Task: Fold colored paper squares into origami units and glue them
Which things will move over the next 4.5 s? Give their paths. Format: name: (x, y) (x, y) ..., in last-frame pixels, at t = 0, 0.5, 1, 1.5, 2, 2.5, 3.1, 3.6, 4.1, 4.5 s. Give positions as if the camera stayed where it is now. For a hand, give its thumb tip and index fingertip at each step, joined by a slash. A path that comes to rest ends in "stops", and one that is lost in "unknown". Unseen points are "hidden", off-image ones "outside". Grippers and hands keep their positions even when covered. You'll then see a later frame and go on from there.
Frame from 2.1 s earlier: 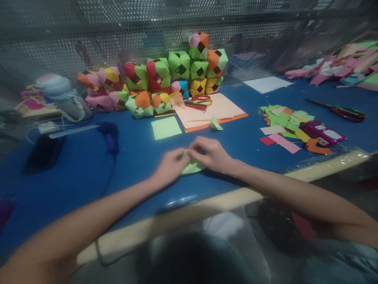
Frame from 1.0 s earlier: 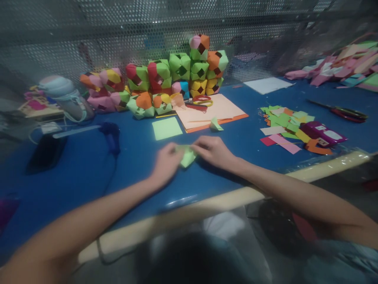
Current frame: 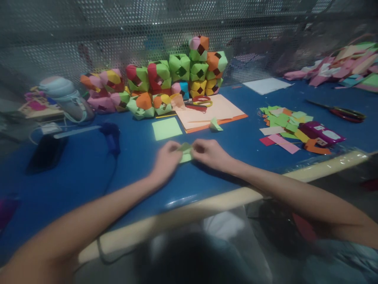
light green folded paper unit: (186, 153) (186, 155) (188, 156) (189, 157) (190, 159) (190, 160) (191, 162) (192, 164) (187, 157) (188, 160)
left hand: (181, 154)/(181, 151) (187, 148)/(189, 151) (187, 148)/(189, 151) (189, 150)/(191, 150) (190, 150)/(191, 153) (190, 152)/(191, 153) (191, 153)/(192, 154) (190, 155)/(193, 154) (186, 149)/(187, 152) (187, 149)/(191, 149)

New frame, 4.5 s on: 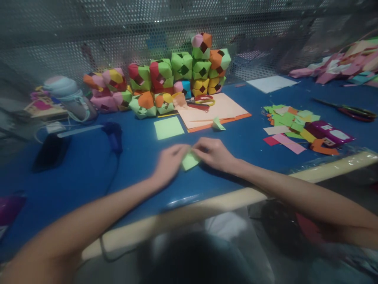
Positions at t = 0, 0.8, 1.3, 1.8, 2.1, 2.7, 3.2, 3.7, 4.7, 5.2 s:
light green folded paper unit: (218, 125) (218, 125) (218, 125) (218, 125) (218, 125) (218, 125) (218, 125) (217, 124) (191, 140) hidden
left hand: (189, 149)/(192, 148) (187, 150)/(188, 150) (190, 150)/(190, 149) (190, 150)/(184, 153) (188, 153)/(182, 155) (191, 156)/(190, 157) (186, 154)/(184, 153) (185, 153)/(184, 151) (184, 149)/(181, 151) (186, 147)/(181, 149)
right hand: (193, 149)/(194, 155) (194, 149)/(194, 154) (194, 148)/(193, 152) (191, 149)/(194, 153) (191, 151)/(197, 157) (192, 149)/(192, 153) (191, 150)/(192, 155) (222, 117)/(217, 111) (198, 138)/(197, 141) (192, 141)/(193, 143)

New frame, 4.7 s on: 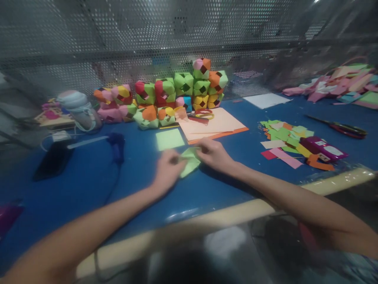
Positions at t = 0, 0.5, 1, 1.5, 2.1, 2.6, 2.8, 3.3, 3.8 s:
left hand: (185, 161)/(182, 163) (187, 159)/(182, 161) (185, 157)/(185, 152) (186, 160)/(184, 155) (184, 162)/(183, 158) (184, 161)/(182, 158) (185, 162)/(184, 160) (186, 161)/(186, 161) (188, 162)/(187, 162)
right hand: (198, 150)/(197, 153) (193, 154)/(193, 155) (193, 158)/(198, 164) (194, 158)/(198, 162) (194, 157)/(197, 161) (188, 160)/(191, 156) (190, 160)/(192, 163) (191, 160)/(196, 164) (189, 159)/(191, 161)

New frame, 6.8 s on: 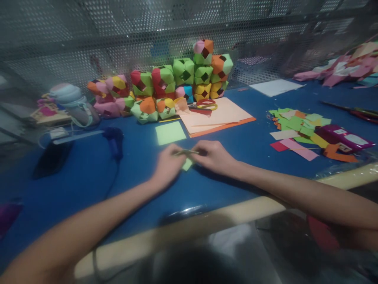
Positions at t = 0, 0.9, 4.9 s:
light green folded paper unit: (187, 160) (182, 154) hidden
left hand: (184, 157)/(184, 156) (181, 154)/(180, 149) unknown
right hand: (189, 155)/(191, 158) (195, 140)/(197, 154) unknown

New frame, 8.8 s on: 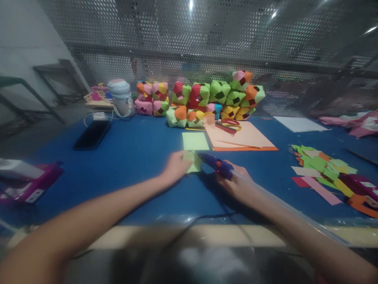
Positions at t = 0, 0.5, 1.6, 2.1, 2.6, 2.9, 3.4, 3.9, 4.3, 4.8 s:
light green folded paper unit: (193, 162) (194, 162) (187, 154) (190, 155) (193, 164) (193, 165) (202, 174) (202, 175) (201, 176) (204, 178)
blue hot glue gun: (218, 165) (216, 165) (221, 154) (192, 147) (170, 141) stops
left hand: (189, 163)/(195, 160) (191, 163)/(195, 162) (185, 156)/(188, 149) (187, 157)/(191, 147) (189, 165)/(193, 158) (192, 164)/(194, 160) (201, 164)/(201, 165) (200, 166)/(201, 169) (199, 167)/(200, 169) (205, 168)/(204, 169)
right hand: (220, 175)/(220, 178) (218, 174)/(219, 177) (217, 164)/(217, 168) unknown

